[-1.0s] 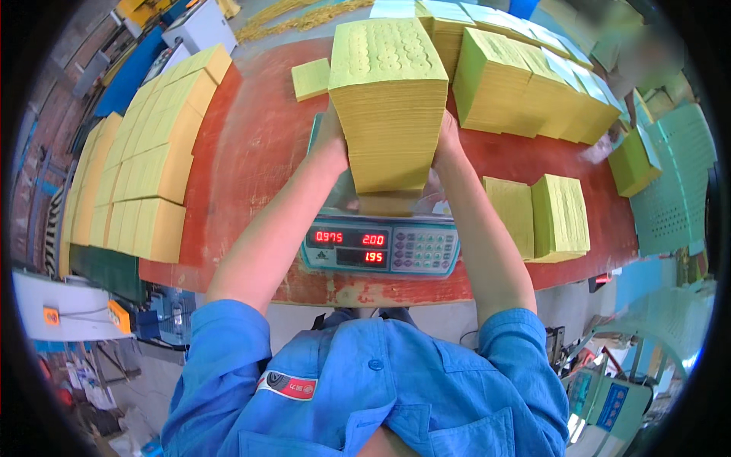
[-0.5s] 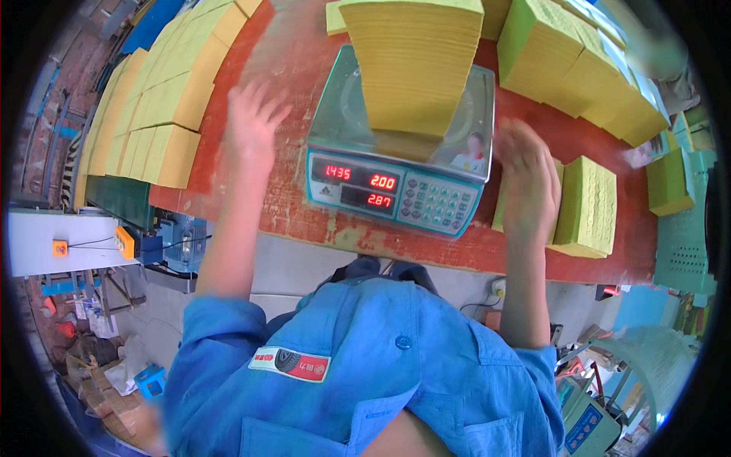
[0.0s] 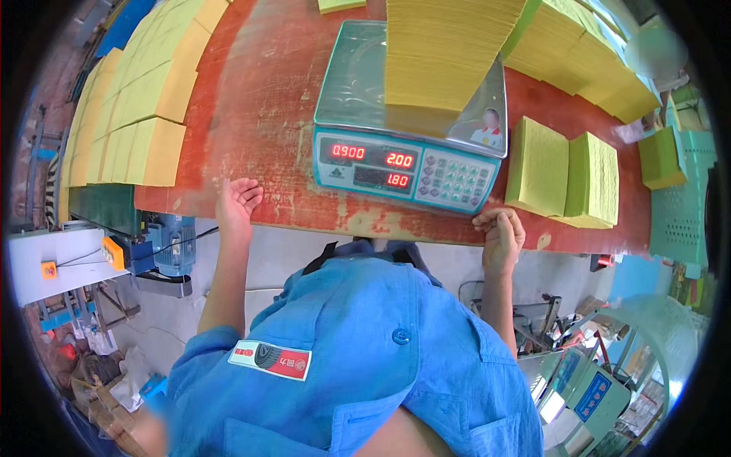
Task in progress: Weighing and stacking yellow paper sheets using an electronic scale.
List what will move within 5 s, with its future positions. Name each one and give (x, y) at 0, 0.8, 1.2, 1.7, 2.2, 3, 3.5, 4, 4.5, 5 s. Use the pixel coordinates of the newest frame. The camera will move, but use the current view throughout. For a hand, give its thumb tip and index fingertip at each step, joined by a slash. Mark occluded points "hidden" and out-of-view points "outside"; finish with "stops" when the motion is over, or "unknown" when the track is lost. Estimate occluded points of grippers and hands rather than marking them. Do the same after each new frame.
tall yellow paper stack: (440, 57) (440, 57) (416, 22) (414, 48) (559, 39) (644, 136) (646, 135) (652, 149) stops
short yellow paper stack: (159, 152) (159, 152) (159, 152) (159, 152) (159, 152) (159, 152) (159, 152) (159, 152) (158, 153) (186, 181)
left hand: (225, 180)/(246, 180) (237, 84)/(269, 83) outside outside/(377, 1) outside (662, 132)/(645, 130) (668, 138)/(655, 137) (562, 30)/(533, 24) (162, 142)/(141, 137) (199, 210)/(168, 174)
right hand: (503, 214)/(491, 215) (528, 121)/(511, 114) (469, 19)/(450, 11) (434, 156)/(419, 150) (588, 150)/(561, 134) (637, 173)/(629, 167) (633, 174)/(640, 175) (658, 184)/(658, 173) (280, 223)/(268, 226) (244, 249)/(242, 238)

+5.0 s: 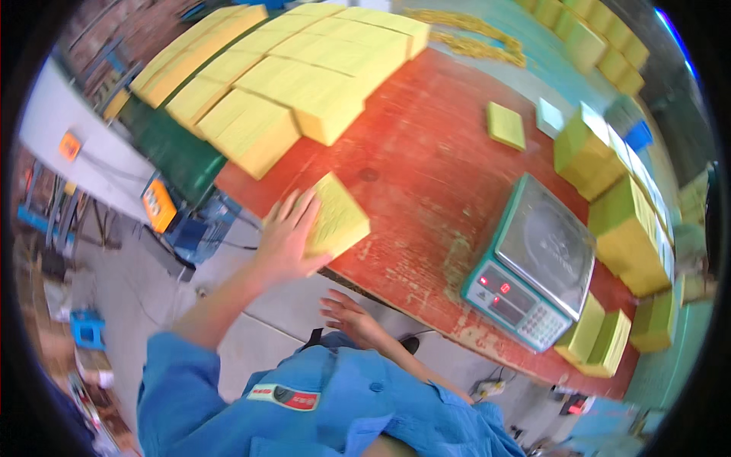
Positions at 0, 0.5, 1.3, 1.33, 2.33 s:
short yellow paper stack: (331, 219) (408, 254) (569, 243) stops
short yellow paper stack: (329, 112) (329, 112) (329, 112) (329, 112) (382, 169)
left hand: (326, 255)/(316, 199) (352, 248)/(384, 237) (413, 134)/(388, 118) (396, 125)/(370, 104) (372, 205)/(393, 169)
right hand: (335, 309)/(328, 294) (404, 330)/(437, 283) (576, 274)/(597, 240) (576, 275)/(598, 242) (407, 211)/(408, 173)

